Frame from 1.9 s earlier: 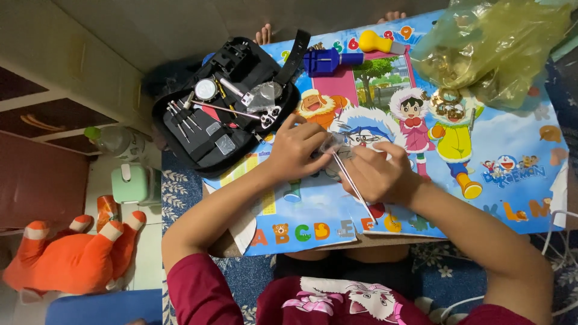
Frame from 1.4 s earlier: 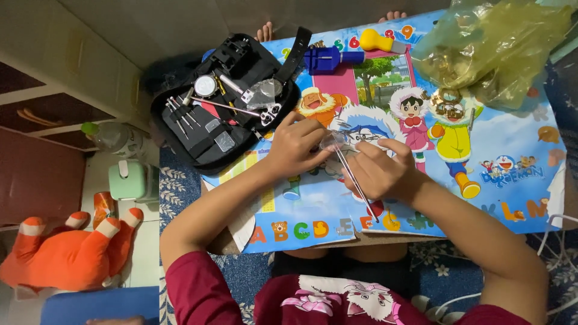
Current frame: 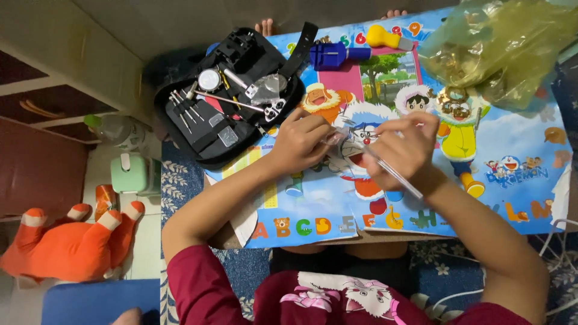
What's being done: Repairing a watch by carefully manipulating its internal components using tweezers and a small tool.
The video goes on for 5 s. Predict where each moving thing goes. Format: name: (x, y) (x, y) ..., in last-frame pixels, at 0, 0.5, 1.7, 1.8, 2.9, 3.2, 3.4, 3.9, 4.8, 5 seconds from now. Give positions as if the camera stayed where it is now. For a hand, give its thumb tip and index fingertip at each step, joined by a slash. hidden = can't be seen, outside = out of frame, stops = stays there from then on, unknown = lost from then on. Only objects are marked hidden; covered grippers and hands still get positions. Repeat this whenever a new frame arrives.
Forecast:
metal tweezers: (387, 167) (382, 164) (365, 183) (363, 187) (359, 184) (358, 184) (358, 183) (377, 166) (393, 152) (398, 152)
small clear plastic parts bag: (340, 138) (341, 136) (337, 146) (336, 146) (335, 147) (334, 146) (333, 144) (331, 144) (342, 155) (339, 151)
left hand: (338, 138)/(334, 133) (338, 140)/(335, 136) (331, 143)/(326, 151) (331, 141)/(324, 151) (334, 145)/(324, 155) (330, 142)/(328, 153) (329, 143)/(331, 151) (332, 148)/(336, 147) (334, 162)/(342, 152) (333, 158)/(340, 148)
right hand: (365, 153)/(375, 152) (359, 149)/(372, 152) (352, 179)/(362, 162) (348, 178)/(360, 162) (344, 172)/(351, 158) (347, 176)/(351, 158) (345, 175)/(350, 155) (352, 154)/(357, 157) (367, 149)/(359, 164) (371, 151)/(368, 167)

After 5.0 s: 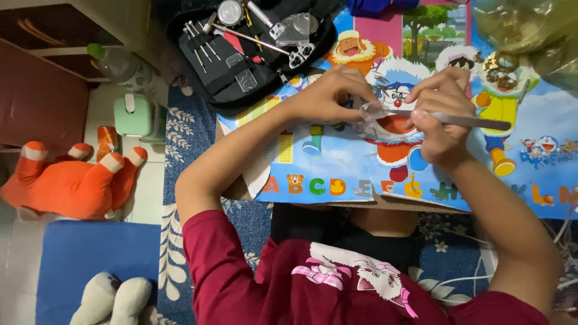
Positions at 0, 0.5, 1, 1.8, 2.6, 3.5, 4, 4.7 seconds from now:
metal tweezers: (449, 118) (439, 117) (433, 107) (449, 102) (457, 110) (419, 116) (408, 123) (414, 122)
small clear plastic parts bag: (372, 113) (365, 110) (367, 101) (372, 101) (369, 100) (370, 89) (371, 83) (374, 90)
left hand: (364, 119)/(374, 109) (360, 125)/(367, 110) (360, 112)/(363, 105) (366, 113)/(368, 104) (366, 108)/(366, 102) (372, 94)/(372, 88) (371, 88)/(365, 91) (372, 95)/(369, 98)
right hand: (417, 114)/(408, 133) (407, 113)/(404, 132) (411, 107)/(414, 111) (421, 94)/(418, 108) (420, 97)/(423, 123) (397, 102)/(408, 120) (384, 106)/(399, 122) (391, 106)/(403, 121)

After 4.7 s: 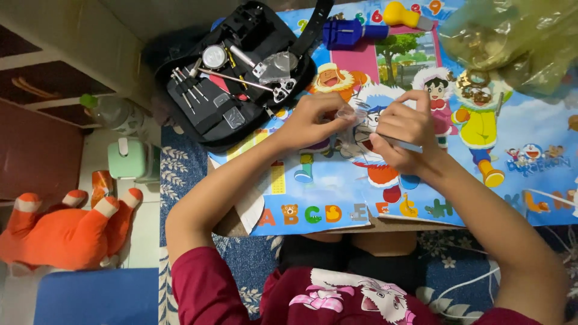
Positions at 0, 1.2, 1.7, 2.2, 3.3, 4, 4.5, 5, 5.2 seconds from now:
metal tweezers: (393, 141) (412, 149) (390, 151) (387, 151) (390, 149) (434, 125) (413, 152) (399, 156) (435, 130)
small clear plastic parts bag: (351, 116) (353, 120) (348, 112) (349, 113) (351, 119) (358, 135) (355, 139) (356, 140) (353, 136)
left hand: (350, 120)/(348, 123) (356, 125)/(354, 119) (352, 117)/(348, 112) (351, 119)/(350, 114) (353, 122)/(352, 118) (349, 143)/(354, 130) (357, 156)/(353, 128) (357, 147)/(355, 133) (355, 140)/(349, 132)
right hand: (369, 128)/(383, 141) (378, 144)/(392, 153) (364, 148)/(377, 157) (363, 144)/(378, 153) (364, 145)/(382, 157) (402, 122)/(403, 148) (383, 137)/(394, 154) (371, 139)/(381, 152) (398, 115)/(403, 142)

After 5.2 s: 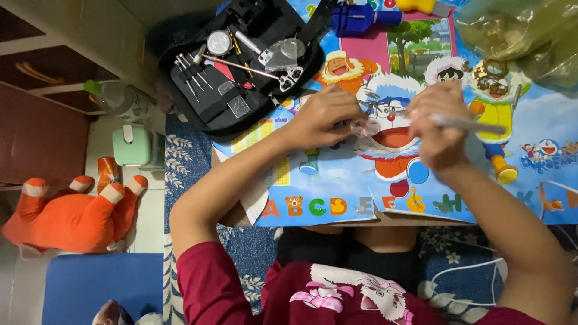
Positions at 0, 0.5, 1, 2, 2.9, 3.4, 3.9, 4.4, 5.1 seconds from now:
metal tweezers: (452, 123) (433, 106) (427, 114) (460, 82) (419, 118) (409, 126) (456, 135) (467, 172) (451, 185)
small clear plastic parts bag: (364, 127) (362, 121) (362, 114) (370, 128) (369, 137) (371, 138) (369, 118) (352, 103) (346, 96)
left hand: (366, 132)/(360, 123) (364, 125)/(363, 120) (366, 118)/(356, 115) (364, 132)/(359, 125) (374, 146)/(360, 133) (371, 127)/(361, 130) (368, 120)/(359, 114) (351, 102)/(356, 96) (355, 96)/(342, 95)
right hand: (413, 106)/(416, 135) (414, 101)/(419, 114) (407, 106)/(411, 116) (427, 90)/(426, 114) (388, 118)/(401, 148) (379, 122)/(396, 145) (439, 165)/(447, 168) (462, 191)/(470, 191) (450, 199)/(467, 194)

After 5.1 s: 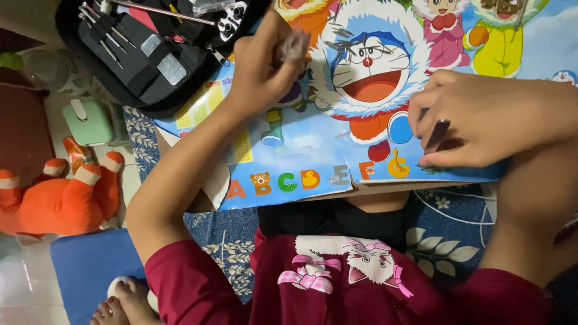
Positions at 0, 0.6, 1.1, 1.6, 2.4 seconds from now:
metal tweezers: (434, 142) (446, 134) (445, 126) (428, 131) (425, 134)
small clear plastic parts bag: (294, 47) (296, 65) (301, 77) (323, 56) (346, 77)
left hand: (306, 45)/(288, 47) (310, 79)/(298, 69) (319, 79)/(306, 80) (337, 66)/(333, 49) (352, 94)/(347, 70)
right hand: (432, 159)/(453, 151) (445, 158)/(457, 155) (446, 149)/(447, 132) (431, 153)/(443, 148) (427, 155)/(434, 149)

